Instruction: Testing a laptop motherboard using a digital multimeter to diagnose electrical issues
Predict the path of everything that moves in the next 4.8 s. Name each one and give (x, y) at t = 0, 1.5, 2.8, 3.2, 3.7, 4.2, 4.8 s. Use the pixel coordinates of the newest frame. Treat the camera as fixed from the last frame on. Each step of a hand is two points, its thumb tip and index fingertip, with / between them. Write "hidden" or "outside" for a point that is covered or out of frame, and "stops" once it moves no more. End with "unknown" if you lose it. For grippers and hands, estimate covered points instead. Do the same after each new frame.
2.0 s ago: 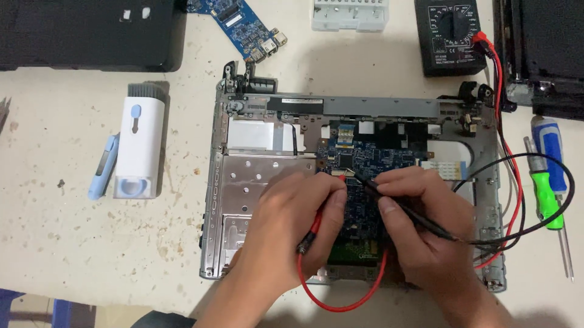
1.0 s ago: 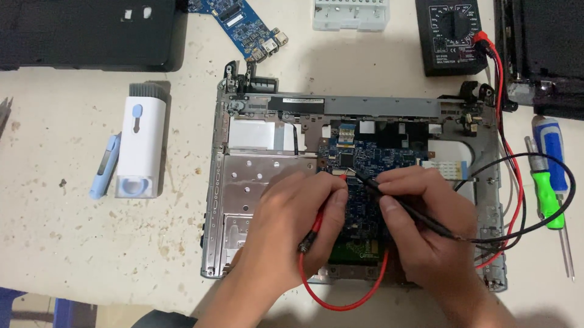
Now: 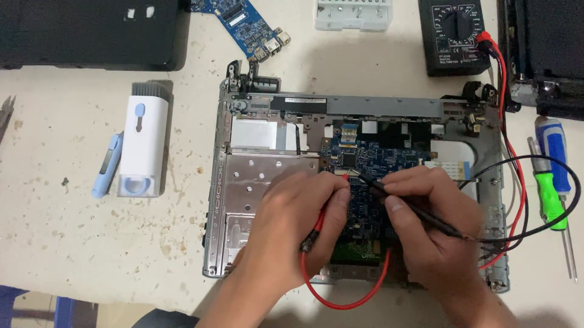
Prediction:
red multimeter probe: (321, 218) (327, 213) (335, 216) (340, 219) (338, 218) (337, 218) (324, 215)
black multimeter probe: (409, 206) (412, 204) (412, 203) (411, 203) (410, 203) (409, 205) (393, 202)
left hand: (343, 194)/(341, 205) (349, 195)/(347, 205) (360, 203)/(358, 209) (351, 222)/(365, 205) (340, 218)/(364, 203) (355, 208)/(362, 202) (339, 201)/(343, 211)
right hand: (398, 195)/(390, 193) (399, 194)/(392, 186) (398, 192)/(390, 185) (398, 194)/(392, 186) (396, 194)/(391, 186) (396, 196)/(390, 186) (382, 198)/(377, 182)

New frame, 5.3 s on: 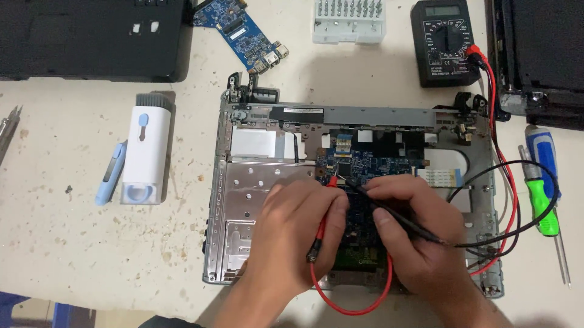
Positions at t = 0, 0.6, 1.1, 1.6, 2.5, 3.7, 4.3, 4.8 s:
left hand: (340, 203)/(344, 209) (340, 201)/(343, 210) (340, 203)/(341, 215) (342, 202)/(343, 213) (351, 209)/(345, 212) (344, 201)/(345, 207) stops

